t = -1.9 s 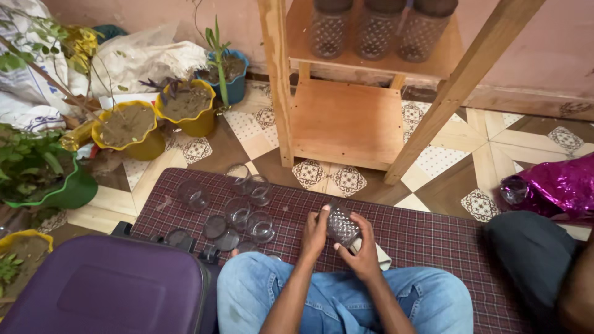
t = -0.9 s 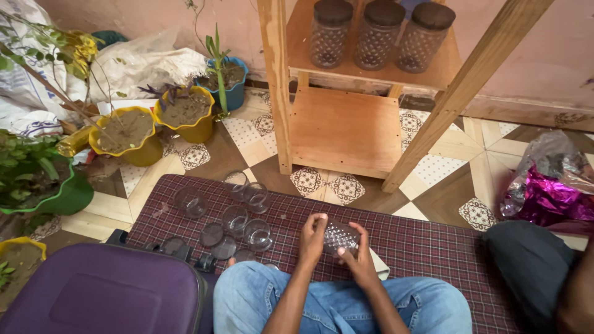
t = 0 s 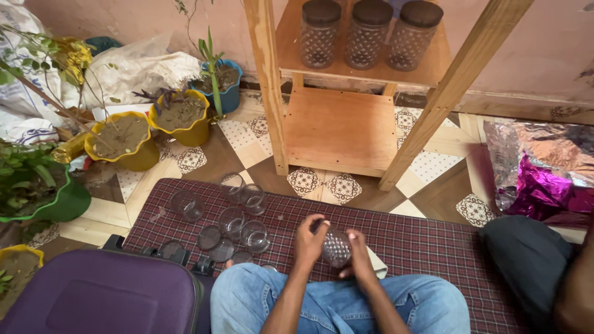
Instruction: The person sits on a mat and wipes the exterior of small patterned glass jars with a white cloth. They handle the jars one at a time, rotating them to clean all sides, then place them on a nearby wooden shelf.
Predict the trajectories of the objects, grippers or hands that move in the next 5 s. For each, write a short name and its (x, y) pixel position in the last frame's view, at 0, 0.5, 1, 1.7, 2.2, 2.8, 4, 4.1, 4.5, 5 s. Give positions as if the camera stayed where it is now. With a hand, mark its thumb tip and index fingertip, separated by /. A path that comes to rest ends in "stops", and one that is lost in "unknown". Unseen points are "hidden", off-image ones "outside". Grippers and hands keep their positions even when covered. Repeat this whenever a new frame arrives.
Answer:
small patterned jar with dark lid: (334, 246) (335, 242) (339, 246) (332, 241) (343, 240) (340, 242) (321, 221) (321, 221) (320, 220) (316, 216)
folded white cloth: (376, 263) (376, 263) (376, 263) (376, 263) (376, 263) (376, 263) (351, 252) (348, 255) (345, 250) (374, 239)
left hand: (326, 222)/(322, 216) (325, 219)/(325, 214) (332, 223)/(331, 214) (326, 220)/(326, 211) (330, 225)/(323, 212) (345, 236)/(342, 221) (315, 216)/(306, 203) (315, 217)/(302, 203) stops
right hand: (354, 233)/(348, 231) (326, 258)/(346, 227) (333, 255)/(346, 240) (350, 237)/(339, 226) (346, 244)/(353, 217) (347, 245)/(349, 220) (342, 263)/(357, 239) (344, 271)/(353, 243) (352, 241)/(353, 234) (414, 230)/(376, 210)

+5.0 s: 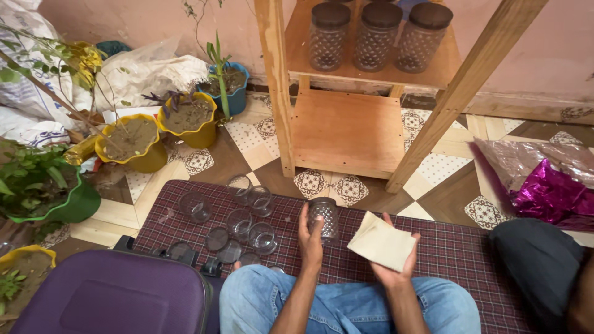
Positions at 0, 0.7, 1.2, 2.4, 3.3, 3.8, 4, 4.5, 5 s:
small patterned jar with dark lid: (323, 220) (358, 249) (342, 243) (353, 245) (351, 248) (355, 247) (353, 248) (345, 249) (349, 251)
folded white cloth: (381, 243) (373, 249) (353, 246) (367, 251) (366, 253) (371, 253) (370, 254) (357, 253) (361, 255)
left hand: (319, 217)/(307, 203) (363, 255)/(353, 221) (347, 232)/(332, 219) (352, 235)/(338, 215) (354, 237)/(341, 219) (342, 227)/(348, 222) (342, 225)/(348, 219) (349, 234)/(335, 220) (359, 241)/(341, 224)
right hand: (422, 234)/(383, 214) (379, 234)/(358, 235) (357, 240)/(352, 227) (372, 235)/(356, 232) (373, 234)/(353, 234) stops

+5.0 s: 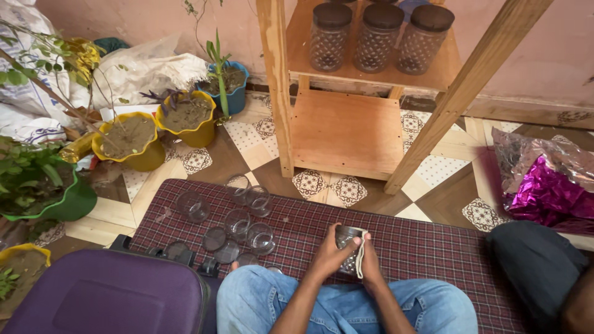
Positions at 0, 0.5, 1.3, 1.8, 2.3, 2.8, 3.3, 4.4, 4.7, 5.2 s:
left hand: (358, 240)/(340, 223) (349, 233)/(334, 218) (349, 234)/(338, 224) (337, 225)/(342, 221) (339, 228)/(328, 221) (348, 235)/(336, 226) (345, 230)/(348, 226) (343, 230)/(334, 226) (349, 231)/(337, 224) (340, 230)/(341, 229)

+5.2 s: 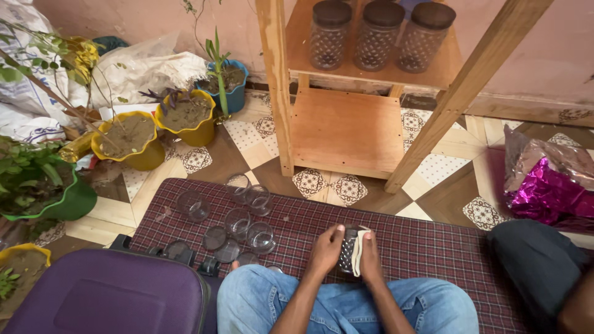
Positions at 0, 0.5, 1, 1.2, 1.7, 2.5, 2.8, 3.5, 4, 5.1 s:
small patterned jar with dark lid: (348, 250) (344, 249) (348, 251) (351, 250) (349, 242) (351, 236) (353, 238) (338, 229) (346, 233) (335, 228)
left hand: (341, 228)/(342, 227) (352, 233)/(337, 225) (342, 227)/(347, 231) (340, 224)/(346, 225) (333, 219)/(345, 228) (364, 245)/(336, 214) (366, 249)/(338, 214) (355, 234)/(325, 208) (361, 242)/(334, 212) (350, 230)/(322, 209)
right hand: (370, 235)/(359, 230) (365, 235)/(354, 231) (369, 236)/(349, 235) (366, 235)/(347, 236) (363, 238)/(344, 239) (365, 238)/(352, 236) (365, 235)/(351, 232) (359, 235)/(345, 238) (368, 234)/(352, 231) (361, 234)/(345, 235)

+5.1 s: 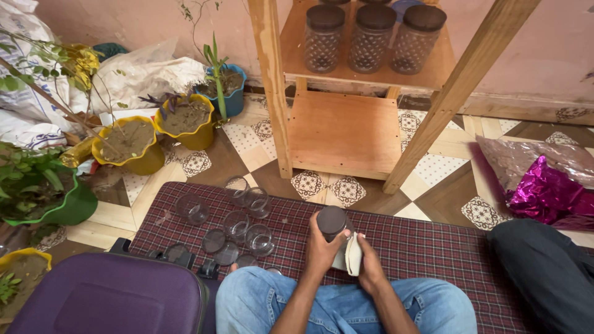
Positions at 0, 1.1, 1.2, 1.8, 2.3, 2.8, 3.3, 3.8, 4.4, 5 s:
small patterned jar with dark lid: (334, 230) (348, 242) (347, 242) (352, 264) (346, 254) (346, 243) (349, 245) (349, 254) (356, 260) (345, 251)
folded white cloth: (350, 255) (367, 256) (365, 257) (364, 245) (360, 251) (353, 259) (356, 261) (363, 258) (378, 254) (370, 252)
left hand: (348, 232)/(320, 211) (355, 239)/(337, 222) (354, 238)/(337, 223) (365, 265)/(344, 241) (360, 248)/(339, 232) (355, 241)/(334, 217) (355, 241)/(348, 224) (352, 239)/(348, 228) (366, 256)/(366, 236) (345, 233)/(342, 224)
right hand: (361, 236)/(345, 236) (372, 235)/(357, 234) (369, 236)/(355, 236) (378, 232)/(352, 231) (367, 234)/(345, 231) (365, 237)/(357, 226) (367, 235)/(362, 225) (374, 236)/(353, 233) (386, 237)/(361, 234) (380, 234)/(359, 234)

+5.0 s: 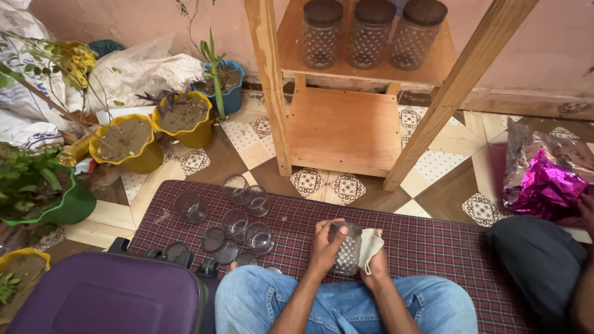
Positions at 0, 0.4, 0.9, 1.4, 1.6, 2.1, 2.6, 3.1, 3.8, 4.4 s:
folded white cloth: (370, 249) (370, 252) (364, 243) (366, 243) (365, 242) (363, 240) (361, 247) (359, 253) stops
left hand: (345, 230)/(342, 221) (334, 224)/(345, 227) (357, 236)/(333, 212) (344, 231)/(349, 228) (339, 227)/(334, 223) (355, 238)/(342, 222) (355, 243)/(330, 213) (333, 226)/(326, 221) (326, 223)/(339, 219) (315, 221)/(310, 215)
right hand: (380, 230)/(359, 231) (388, 234)/(371, 234) (376, 232)/(355, 228) (377, 232)/(353, 229) (374, 232)/(350, 229) (377, 233)/(363, 228) (372, 232)/(348, 230) (370, 234)/(350, 231) (369, 235)/(350, 231) (364, 237)/(342, 234)

